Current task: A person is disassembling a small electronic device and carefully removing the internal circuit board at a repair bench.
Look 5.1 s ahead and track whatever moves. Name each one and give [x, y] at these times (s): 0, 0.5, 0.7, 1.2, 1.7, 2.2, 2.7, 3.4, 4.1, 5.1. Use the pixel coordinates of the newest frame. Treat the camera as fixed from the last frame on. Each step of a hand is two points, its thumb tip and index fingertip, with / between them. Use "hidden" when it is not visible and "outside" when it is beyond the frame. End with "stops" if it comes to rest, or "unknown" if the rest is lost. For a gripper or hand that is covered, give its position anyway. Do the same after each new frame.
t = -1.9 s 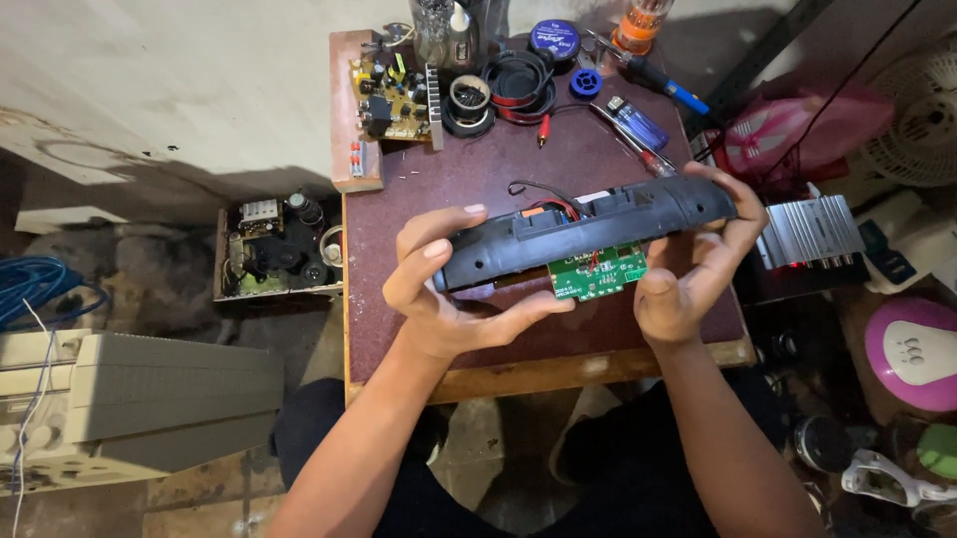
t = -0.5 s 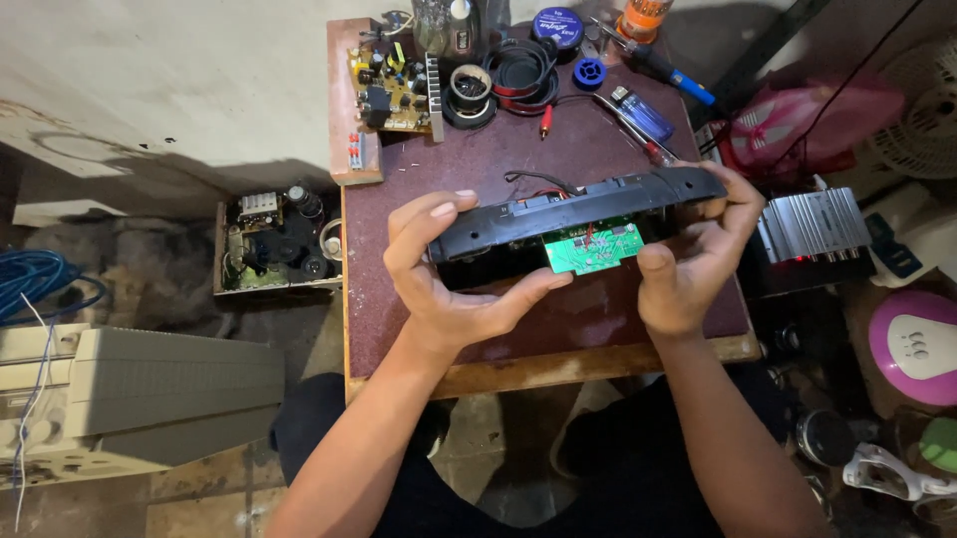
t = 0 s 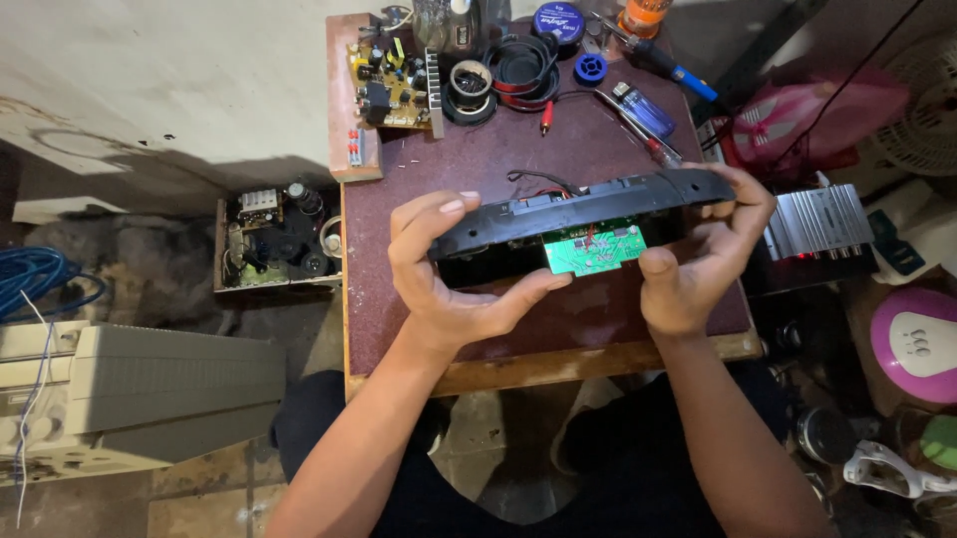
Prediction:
black plastic speaker casing: [580, 218] [587, 223] [589, 224] [590, 230] [590, 228] [589, 229] [569, 216] [549, 204] [555, 203] [556, 210]
small green circuit board: [595, 251] [596, 260] [596, 261] [596, 268] [598, 269] [599, 268] [595, 249] [580, 216] [584, 221] [586, 225]
left hand: [567, 271]/[459, 207] [566, 279]/[457, 213] [563, 288]/[454, 220] [563, 296]/[454, 224] [563, 297]/[458, 229] [568, 297]/[455, 236] [571, 272]/[467, 219] [563, 237]/[470, 181] [552, 225]/[496, 192] [543, 226]/[495, 210]
right hand: [647, 268]/[727, 173] [651, 281]/[740, 180] [654, 276]/[725, 183] [659, 288]/[731, 184] [656, 286]/[731, 186] [652, 275]/[721, 183] [624, 273]/[697, 168] [586, 243]/[635, 195] [555, 241]/[609, 204] [565, 239]/[617, 216]

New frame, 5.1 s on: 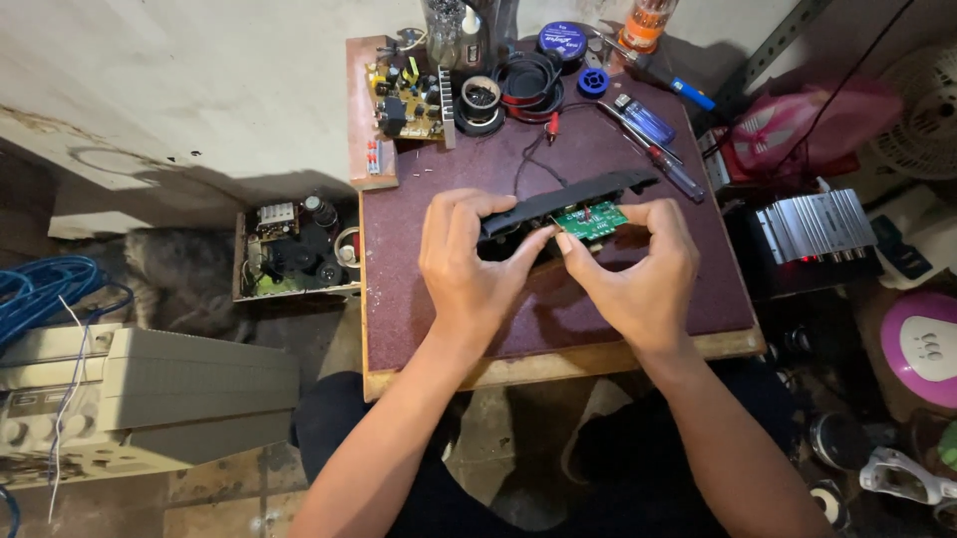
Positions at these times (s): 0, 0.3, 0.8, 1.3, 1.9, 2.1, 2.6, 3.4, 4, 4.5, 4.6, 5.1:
black plastic speaker casing: [562, 206] [561, 208] [559, 203] [556, 203] [558, 207] [562, 207] [561, 207] [557, 212] [569, 232] [566, 225] [563, 220] [560, 219]
small green circuit board: [591, 221] [590, 221] [587, 220] [585, 219] [588, 222] [589, 223] [590, 225] [587, 234] [586, 250] [578, 261] [573, 253] [573, 253]
left hand: [551, 222]/[506, 206] [552, 220]/[507, 209] [547, 220]/[499, 205] [546, 220]/[498, 206] [553, 225]/[503, 207] [551, 228]/[504, 208] [549, 226]/[501, 211] [551, 247]/[508, 218] [471, 242]/[505, 225] [534, 322]/[539, 289] [564, 321]/[552, 334] [555, 265]/[560, 265]
right hand: [571, 236]/[619, 214] [568, 235]/[619, 216] [567, 239]/[619, 215] [569, 242]/[619, 217] [568, 237]/[621, 212] [569, 241]/[620, 213] [569, 245]/[624, 218] [584, 283]/[614, 176] [652, 207]/[631, 203] [652, 199]/[630, 210] [645, 197]/[630, 210] [642, 192]/[630, 211]

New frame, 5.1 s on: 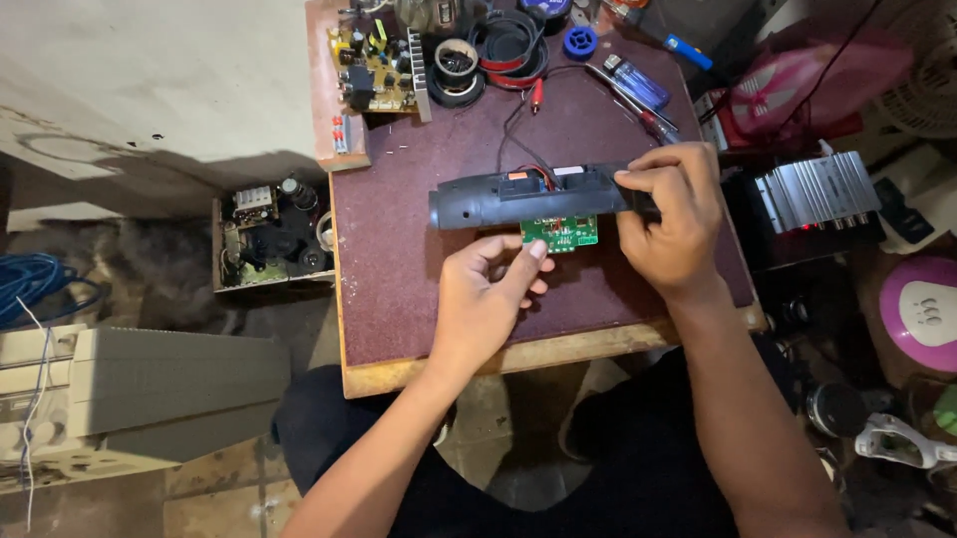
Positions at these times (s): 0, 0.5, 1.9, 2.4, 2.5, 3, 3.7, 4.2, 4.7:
right hand: [633, 163]/[620, 185] [609, 240]/[600, 195] [569, 242]/[566, 226] [568, 246]/[563, 227] [569, 245]/[564, 220] [575, 244]/[583, 222] [580, 240]/[581, 215] stops

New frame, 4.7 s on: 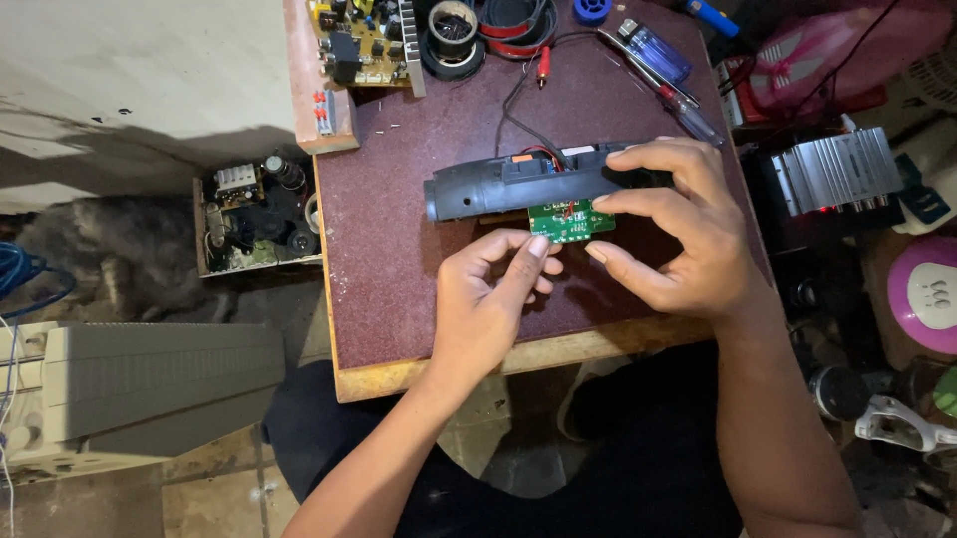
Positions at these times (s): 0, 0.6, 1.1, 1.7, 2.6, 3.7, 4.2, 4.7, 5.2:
black plastic speaker casing: [546, 184] [548, 181] [563, 184] [650, 47] [554, 107] [542, 130] [543, 124] [546, 131] [551, 129]
small green circuit board: [571, 221] [571, 220] [582, 223] [652, 128] [603, 97] [557, 100] [556, 99] [561, 103] [566, 103]
left hand: [542, 240]/[559, 249] [434, 196]/[402, 143] [482, 203]/[450, 153] [500, 104]/[446, 23] [591, 143]/[560, 81] [569, 180]/[509, 76] [571, 170]/[525, 76] [588, 185]/[535, 86] [580, 191]/[530, 80]
right hand: [587, 241]/[599, 205] [581, 249]/[618, 202] [600, 242]/[621, 191] [848, 58]/outside outside [587, 81]/[592, 105] [585, 81]/[591, 96] [590, 87]/[600, 105] [595, 83]/[600, 104]

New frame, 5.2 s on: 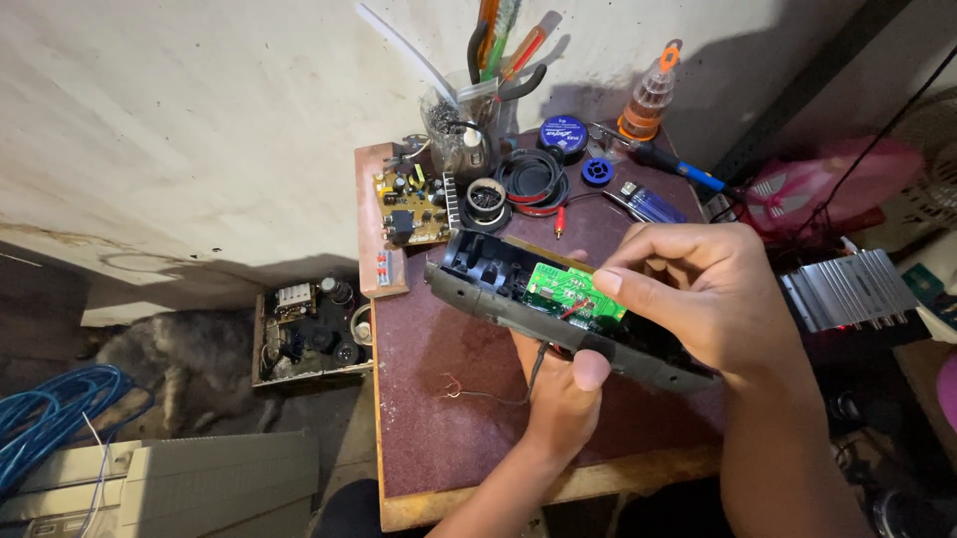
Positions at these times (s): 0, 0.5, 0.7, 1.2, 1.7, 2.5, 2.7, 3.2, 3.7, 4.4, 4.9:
black plastic speaker casing: [567, 312] [569, 309] [569, 309] [564, 298] [564, 300] [569, 298] [572, 300] [582, 306] stops
small green circuit board: [577, 291] [579, 288] [580, 288] [578, 270] [587, 294] [578, 333] [577, 340] [579, 356] stops
left hand: [590, 377]/[549, 263] [591, 372]/[545, 263] [608, 362]/[557, 255] [615, 329]/[541, 252] [649, 350]/[590, 254] [638, 399]/[629, 404] [643, 402]/[632, 400] [646, 389]/[641, 408] [636, 377]/[646, 405] [636, 369]/[645, 393] [634, 366]/[643, 381]
right hand: [599, 279]/[604, 292] [600, 274]/[606, 287] [603, 272]/[608, 287] [599, 253]/[606, 270] [613, 283]/[619, 296] [614, 325]/[621, 333] [611, 331]/[622, 342] [610, 358]/[621, 375] [613, 358]/[621, 366] [599, 360]/[602, 349] [598, 356]/[602, 344]

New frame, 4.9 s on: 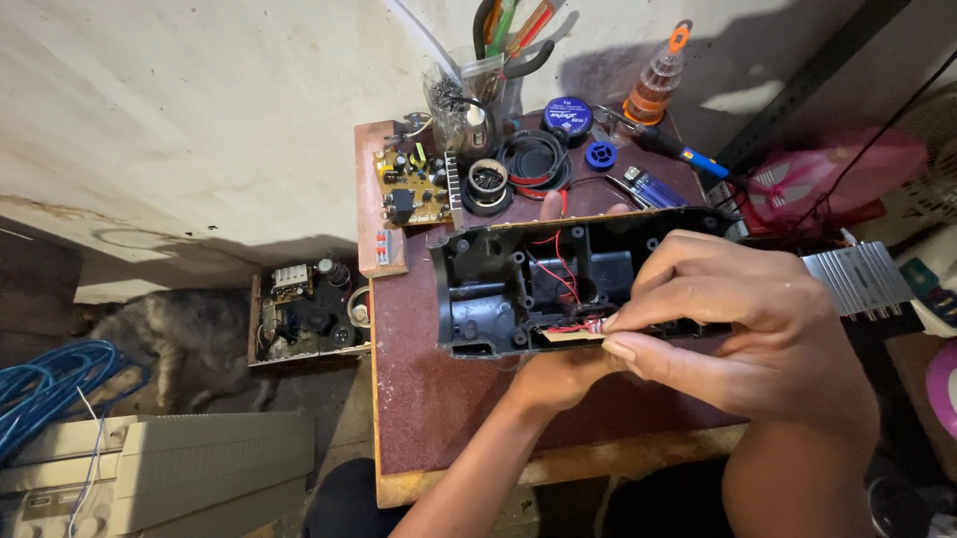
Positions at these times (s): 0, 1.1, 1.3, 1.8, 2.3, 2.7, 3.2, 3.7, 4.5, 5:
black plastic speaker casing: [586, 285] [574, 264] [576, 264] [572, 276] stops
small green circuit board: [579, 332] [572, 303] [573, 300] [575, 285] [576, 279] [579, 275] [579, 271] [580, 269] [579, 263] [579, 259]
left hand: [634, 349]/[643, 365] [637, 338]/[631, 343] [638, 348]/[641, 327] [642, 341]/[631, 278] [643, 343]/[628, 278] [627, 345]/[636, 278] [628, 332]/[641, 280] [620, 330]/[636, 265] [624, 328]/[637, 257] [638, 318]/[610, 268]
right hand: [604, 335]/[608, 323] [628, 299]/[622, 280] [624, 294]/[623, 282] [625, 269]/[628, 265] [628, 264]/[627, 260] [630, 260]/[629, 255] [632, 259]/[629, 257] [631, 258]/[628, 257] [631, 253]/[626, 251] [629, 250]/[626, 244]

